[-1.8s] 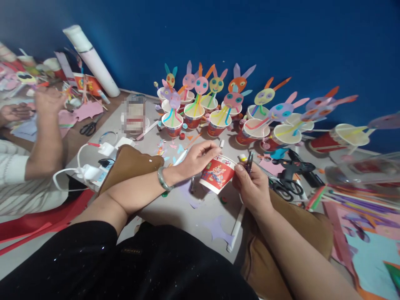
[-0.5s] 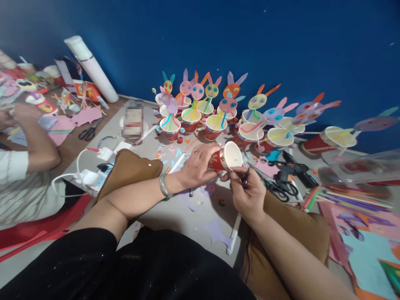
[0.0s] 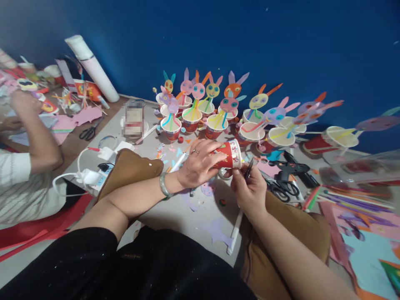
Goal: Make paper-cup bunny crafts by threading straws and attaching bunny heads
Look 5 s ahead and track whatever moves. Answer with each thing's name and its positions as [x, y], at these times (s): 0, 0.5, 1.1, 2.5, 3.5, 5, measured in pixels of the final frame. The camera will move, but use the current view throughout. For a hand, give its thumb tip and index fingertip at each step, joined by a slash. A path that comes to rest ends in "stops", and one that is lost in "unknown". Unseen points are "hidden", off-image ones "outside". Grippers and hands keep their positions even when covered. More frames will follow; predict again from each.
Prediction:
red paper cup: [226, 155] [225, 157] [221, 165] [224, 166] [219, 168] [222, 159]
purple-handled thread snips: [249, 171] [242, 177] [258, 172] [258, 174] [255, 169] [228, 180]
left hand: [218, 168]/[225, 157] [223, 173]/[226, 153] [223, 163]/[224, 155] [226, 180]/[225, 158] [222, 173]/[216, 164] [219, 161]/[217, 159]
right hand: [233, 167]/[232, 168] [228, 174]/[226, 169] [242, 167]/[240, 162] [241, 171]/[238, 170] [243, 164]/[242, 165] [226, 167]/[218, 179]

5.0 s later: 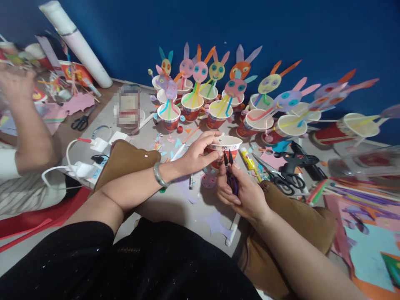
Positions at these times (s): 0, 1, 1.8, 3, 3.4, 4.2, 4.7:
red paper cup: [225, 150] [225, 145] [234, 150] [233, 149] [229, 156] [231, 162] [230, 163]
purple-handled thread snips: [231, 173] [229, 174] [258, 160] [260, 161] [251, 180] [237, 183] [236, 182]
left hand: [221, 152]/[219, 150] [221, 147]/[217, 150] [222, 144]/[218, 145] [228, 146]/[221, 148] [229, 153]/[223, 154] [233, 166]/[228, 167] [235, 164]/[227, 165]
right hand: [229, 159]/[220, 172] [228, 161]/[219, 173] [232, 160]/[241, 155] [234, 159]/[247, 147] [232, 168]/[233, 164] [237, 174]/[228, 166] [237, 173]/[230, 168]

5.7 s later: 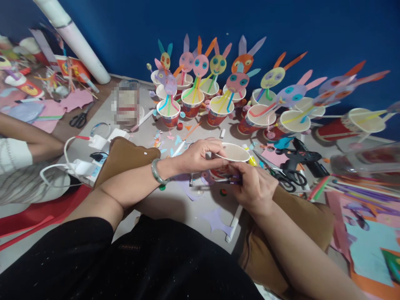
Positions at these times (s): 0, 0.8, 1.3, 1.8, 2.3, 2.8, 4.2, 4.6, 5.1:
red paper cup: [229, 159] [222, 160] [225, 162] [225, 161] [224, 162] [220, 158] [213, 167] stops
purple-handled thread snips: [235, 179] [239, 178] [234, 179] [230, 182] [235, 180] [243, 170] [234, 165] stops
left hand: [232, 162]/[224, 165] [227, 154]/[219, 155] [232, 163]/[221, 164] [231, 163]/[222, 161] [232, 166]/[223, 164] [228, 153]/[214, 153] [218, 151]/[204, 154] stops
right hand: [234, 170]/[229, 165] [235, 169]/[231, 163] [234, 171]/[226, 164] [230, 175]/[224, 167] [235, 174]/[225, 164] [227, 168]/[237, 163] [225, 166]/[233, 165] stops

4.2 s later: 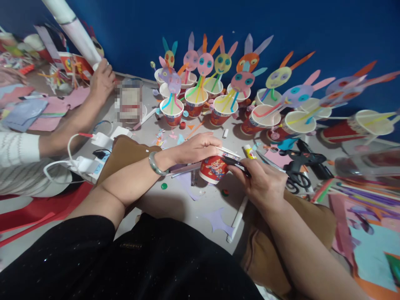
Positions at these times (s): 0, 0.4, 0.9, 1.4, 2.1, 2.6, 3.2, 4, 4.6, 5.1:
red paper cup: [216, 167] [216, 167] [217, 167] [228, 151] [230, 146] stops
purple-handled thread snips: [238, 166] [237, 165] [238, 165] [254, 154] [236, 170] [238, 169] [239, 169] [238, 167] [237, 165] [239, 164]
left hand: [222, 151]/[208, 154] [222, 152]/[208, 155] [222, 150]/[207, 153] [227, 141]/[220, 149] [227, 143]/[222, 148] stops
right hand: [228, 166]/[236, 165] [228, 166]/[236, 166] [229, 165]/[236, 166] [257, 156]/[249, 169] [239, 155]/[227, 169] [240, 156]/[229, 169] [241, 156]/[228, 169] [242, 154]/[229, 167] stops

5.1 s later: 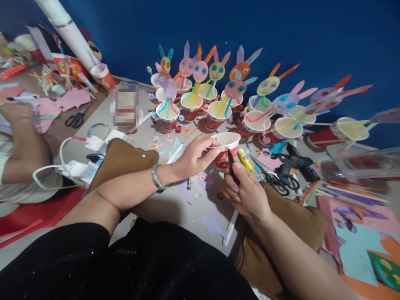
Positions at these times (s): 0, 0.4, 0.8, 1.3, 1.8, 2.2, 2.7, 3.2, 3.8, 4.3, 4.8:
red paper cup: [225, 149] [225, 150] [221, 153] [216, 159] [211, 164] [210, 164] [209, 164] [207, 166] stops
purple-handled thread snips: [233, 167] [233, 167] [233, 167] [233, 168] [232, 172] [231, 172] [231, 172] [229, 173] [225, 168] stops
left hand: [222, 150]/[217, 154] [222, 148]/[218, 154] [219, 145]/[216, 150] [217, 147]/[209, 153] [213, 150]/[209, 156] [212, 152]/[207, 157] [212, 151]/[207, 156] [211, 153]/[205, 158] stops
right hand: [234, 158]/[226, 171] [233, 158]/[227, 172] [233, 157]/[226, 172] [232, 159]/[226, 173] [230, 163]/[226, 176] [229, 164]/[226, 176] [227, 164]/[227, 176] [226, 166]/[225, 178] [225, 165]/[226, 179] [225, 167]/[226, 180] [224, 168]/[230, 179]

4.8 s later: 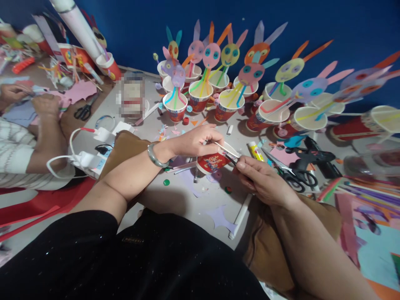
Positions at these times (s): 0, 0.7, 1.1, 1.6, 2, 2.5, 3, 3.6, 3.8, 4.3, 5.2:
red paper cup: [215, 160] [219, 155] [229, 148] [235, 144] [236, 144] [240, 143] [239, 145] [239, 139] stops
purple-handled thread snips: [234, 163] [236, 161] [241, 158] [239, 155] [238, 153] [242, 153] [246, 154] [241, 165] [243, 164] [245, 163] [246, 161]
left hand: [219, 148]/[212, 153] [222, 143]/[215, 148] [229, 137]/[225, 142] [232, 140]/[230, 143] [232, 141]/[229, 145] [234, 142]/[230, 145] [235, 142]/[232, 145] [233, 139]/[229, 144] [234, 140]/[229, 144] [233, 143]/[229, 148] [235, 144]/[230, 148]
right hand: [236, 161]/[240, 173] [237, 160]/[238, 172] [243, 157]/[242, 170] [236, 158]/[243, 166] [237, 158]/[244, 166] [239, 158]/[245, 167] [244, 157]/[246, 168] [245, 155]/[232, 170] [246, 151]/[233, 169] [248, 149]/[235, 168] [248, 152]/[236, 166]

